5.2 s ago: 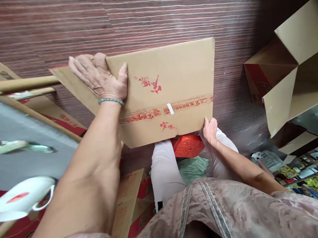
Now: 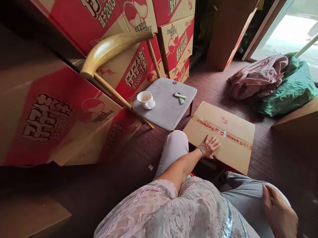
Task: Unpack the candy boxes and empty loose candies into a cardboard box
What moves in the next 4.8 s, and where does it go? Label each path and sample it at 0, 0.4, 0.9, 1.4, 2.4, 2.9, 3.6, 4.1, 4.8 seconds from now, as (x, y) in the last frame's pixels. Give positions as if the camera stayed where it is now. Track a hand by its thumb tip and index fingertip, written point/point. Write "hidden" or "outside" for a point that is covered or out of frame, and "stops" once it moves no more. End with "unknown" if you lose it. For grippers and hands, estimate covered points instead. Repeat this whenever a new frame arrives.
taped brown cardboard candy box: (221, 138) (218, 136) (223, 132) (219, 127) stops
pale green utility knife: (180, 96) (180, 96) (180, 96) (188, 103) (207, 123) (209, 111) (206, 104) (205, 101) (203, 116)
left hand: (213, 158)/(220, 144) (211, 159)/(218, 145) (223, 152)/(226, 138) (188, 98)/(185, 95) (206, 129)/(204, 125) (204, 119)/(200, 117) (208, 123)/(197, 119) (209, 123)/(200, 120) (207, 125)/(200, 121)
right hand: (256, 176)/(255, 172) (232, 157)/(240, 154) (241, 146)/(246, 145) (231, 153)/(233, 149) (222, 137)/(217, 138) (206, 107)/(208, 113) unknown

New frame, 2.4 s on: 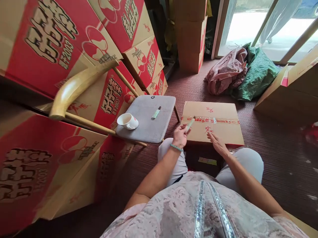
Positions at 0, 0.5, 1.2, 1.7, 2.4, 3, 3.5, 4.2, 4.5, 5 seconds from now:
pale green utility knife: (190, 124) (188, 113) (187, 107) (186, 104) (189, 118) (204, 119) (218, 119) (242, 123) (252, 125) (242, 119)
left hand: (192, 129)/(189, 127) (188, 121)/(185, 120) (194, 123)/(184, 123) (195, 123)/(187, 123) (194, 126)/(187, 124) (194, 125)/(189, 118) (198, 126)/(196, 120) (198, 126)/(195, 120) stops
right hand: (208, 132)/(205, 134) (185, 110)/(190, 115) unknown

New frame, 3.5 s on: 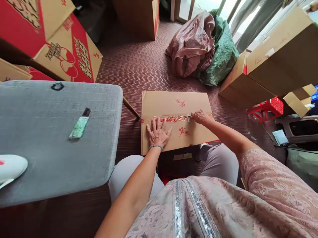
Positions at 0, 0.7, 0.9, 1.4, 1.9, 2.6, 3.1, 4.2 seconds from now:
pale green utility knife: (192, 116) (214, 117) (222, 118) (213, 111) (213, 116) (215, 123) (202, 112) hidden
left hand: (170, 129)/(165, 119) (169, 129)/(163, 120) (168, 128)/(162, 120) (167, 129)/(161, 120) (167, 129)/(161, 120) (168, 129)/(162, 120) (160, 132)/(143, 131) (151, 130)/(149, 129)
right hand: (194, 117)/(193, 117) (229, 120)/(227, 122) (225, 120)/(224, 120) (210, 110)/(211, 115) unknown

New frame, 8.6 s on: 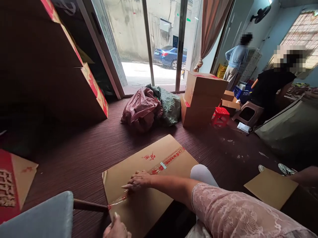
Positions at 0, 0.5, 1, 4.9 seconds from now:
taped brown cardboard candy box: (152, 182) (152, 182) (152, 182) (145, 173)
right hand: (127, 191)/(126, 190) (122, 198)/(123, 201) (119, 203)/(128, 199) (165, 170)/(174, 166)

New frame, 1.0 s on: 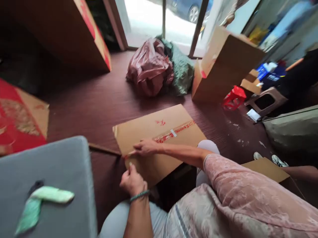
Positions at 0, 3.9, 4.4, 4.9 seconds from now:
taped brown cardboard candy box: (159, 147) (155, 137) (166, 159) (174, 155)
right hand: (130, 157)/(138, 155) (174, 139)/(182, 137) (194, 139)/(192, 130) (216, 121)/(206, 136)

